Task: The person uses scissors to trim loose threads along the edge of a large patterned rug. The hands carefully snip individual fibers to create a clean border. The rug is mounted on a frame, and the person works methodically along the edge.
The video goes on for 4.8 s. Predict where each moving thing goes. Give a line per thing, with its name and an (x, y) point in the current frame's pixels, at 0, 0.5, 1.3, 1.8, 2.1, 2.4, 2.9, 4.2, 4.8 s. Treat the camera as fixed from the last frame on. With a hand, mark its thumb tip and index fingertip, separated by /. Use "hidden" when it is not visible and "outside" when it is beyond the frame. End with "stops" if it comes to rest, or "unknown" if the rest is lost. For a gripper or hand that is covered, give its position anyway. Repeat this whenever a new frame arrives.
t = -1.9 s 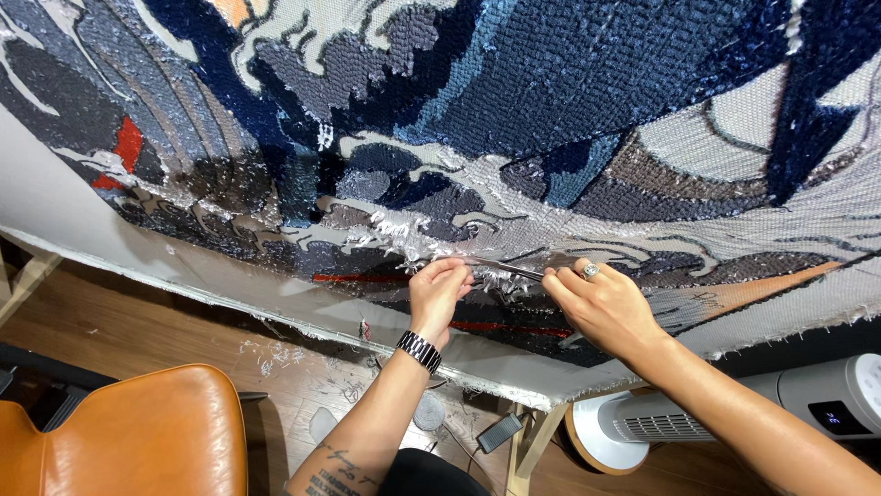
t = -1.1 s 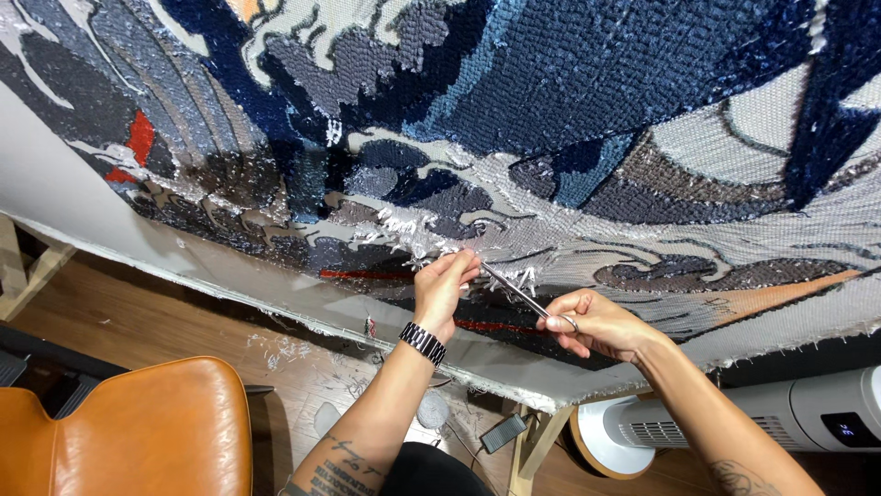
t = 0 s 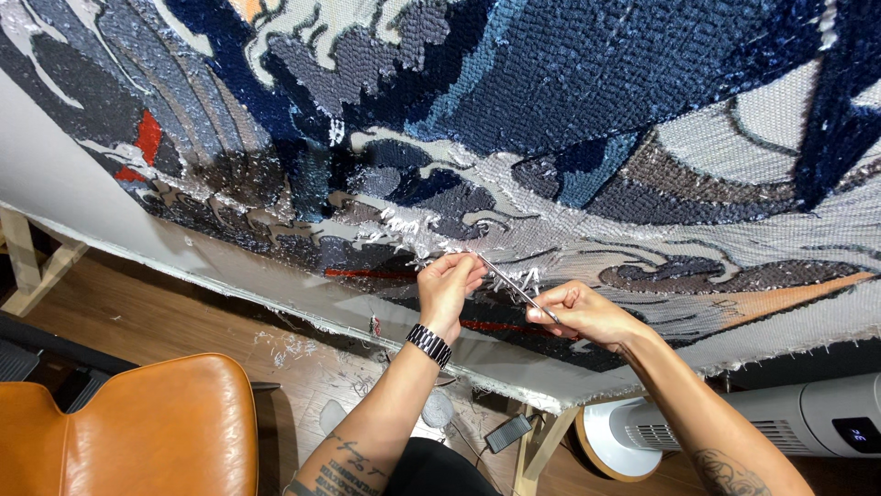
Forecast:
metal scissors: (524, 296) (522, 292) (545, 257) (547, 264) (536, 277) (535, 276) (527, 282) (523, 288) (518, 290)
left hand: (477, 260)/(476, 257) (479, 260)/(477, 257) (479, 266)/(471, 263) (476, 269)/(470, 263) (480, 264)/(476, 262) (467, 256)/(451, 245) (472, 262)/(461, 256) (480, 255)/(478, 254) (460, 246)/(461, 252)
right hand: (530, 316)/(528, 323) (530, 317)/(524, 320) (562, 290)/(546, 296) (552, 304)/(546, 304) (539, 320)/(543, 321) (547, 314)/(544, 302) (547, 306)/(556, 311) (536, 313)/(543, 318) (532, 314)/(544, 322)

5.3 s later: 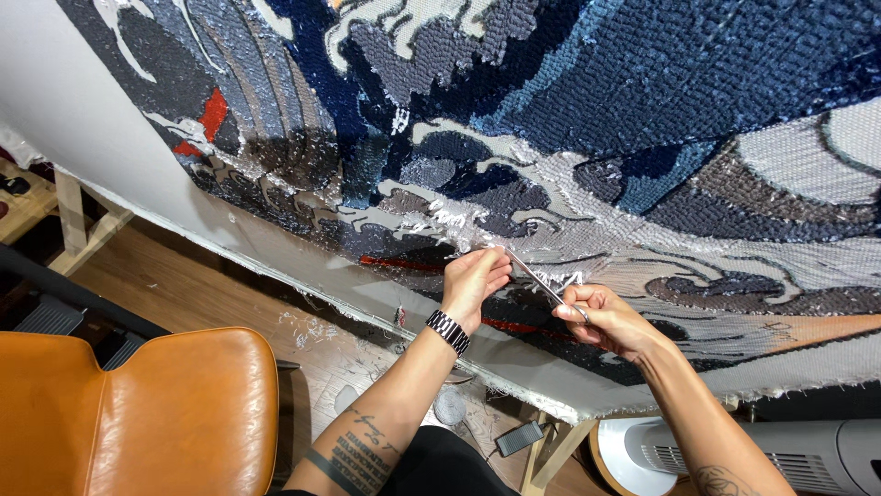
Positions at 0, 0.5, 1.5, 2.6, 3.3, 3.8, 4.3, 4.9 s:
right hand: (557, 311)/(566, 318) (553, 312)/(561, 317) (553, 307)/(564, 315) (549, 309)/(560, 314) (544, 311)/(554, 313) (546, 308)/(556, 312) (540, 308)/(551, 312) (539, 311)/(550, 316)

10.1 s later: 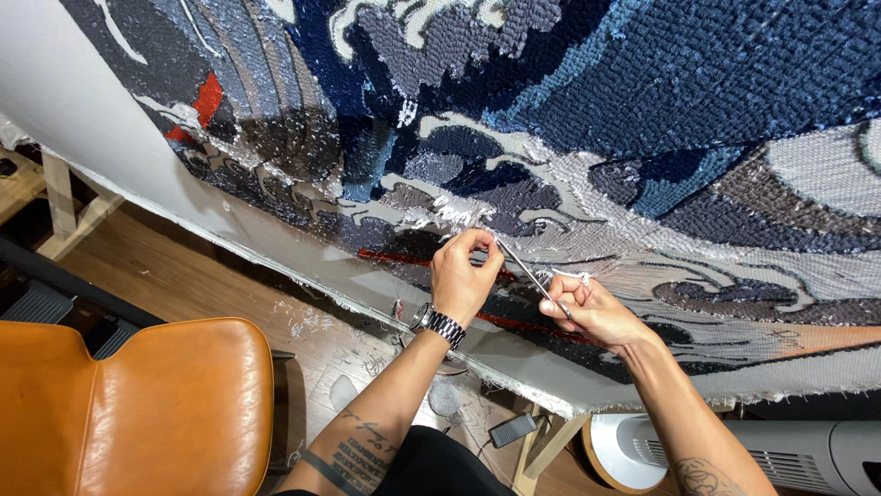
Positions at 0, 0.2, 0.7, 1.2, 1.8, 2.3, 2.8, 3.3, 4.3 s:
metal scissors: (533, 278) (537, 281) (534, 264) (532, 267) (530, 268) (529, 277) (519, 264) stops
left hand: (493, 247)/(491, 245) (488, 258)/(478, 259) (492, 228)/(484, 213) (475, 227)/(474, 223) (484, 225)/(487, 211) (481, 225)/(474, 215) (475, 225)/(476, 221) stops
right hand: (543, 308)/(550, 306) (547, 304)/(556, 312) (554, 298)/(555, 307) (543, 296)/(550, 308) (544, 299)/(551, 309) (536, 306)/(543, 313) (526, 288)/(536, 299) (528, 286)/(537, 295) (521, 293)/(530, 292)

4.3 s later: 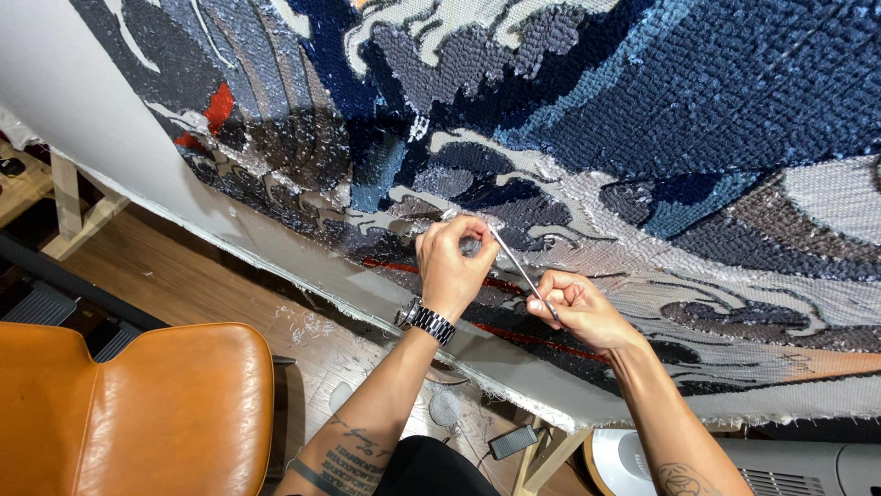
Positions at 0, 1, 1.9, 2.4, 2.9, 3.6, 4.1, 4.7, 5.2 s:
metal scissors: (524, 274) (535, 281) (533, 287) (509, 312) (515, 292) (518, 293) (507, 284) (516, 285) (518, 285)
left hand: (489, 240)/(488, 237) (486, 241)/(484, 234) (487, 254)/(488, 243) (521, 291)/(527, 286) (508, 293)/(492, 271) (499, 238)/(508, 235) (500, 233)/(506, 226) (502, 226)/(506, 221) (503, 225)/(506, 220)
right hand: (528, 305)/(538, 305) (546, 315)/(554, 319) (532, 324)/(538, 324) (508, 358)/(507, 306) (516, 295)/(512, 275) (509, 257)/(513, 244) (503, 237)/(506, 226) stops

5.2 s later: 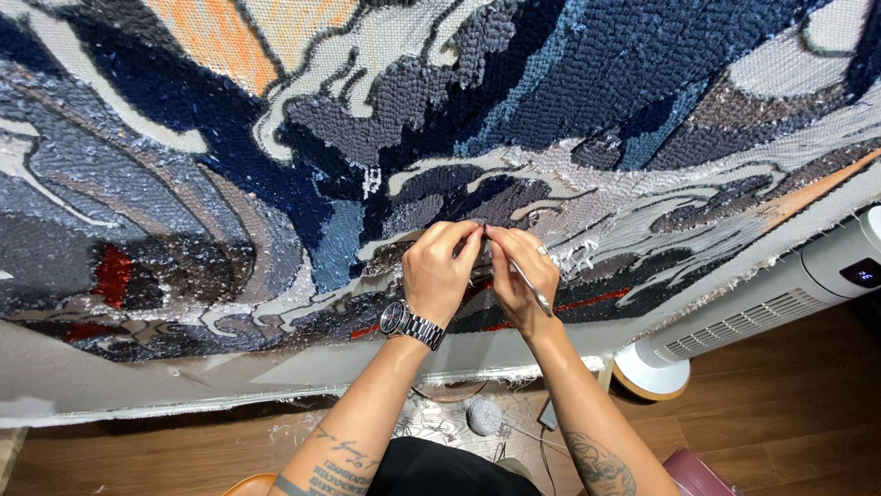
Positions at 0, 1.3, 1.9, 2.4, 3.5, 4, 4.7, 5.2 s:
metal scissors: (524, 278) (530, 277) (548, 294) (535, 282) (536, 275) (534, 274) (542, 292) (530, 281)
left hand: (477, 232)/(477, 227) (477, 234)/(475, 230) (482, 245)/(471, 242) (476, 247)/(471, 243) (473, 251)/(469, 247) (469, 251)/(469, 245) (475, 244)/(461, 247) (532, 290)/(535, 304)
right hand: (492, 243)/(486, 232) (497, 243)/(490, 234) (517, 267)/(508, 254) (501, 261)/(491, 250) (503, 254)/(491, 247) (494, 258)/(486, 255) (519, 283)/(510, 276) (550, 288)/(549, 243)

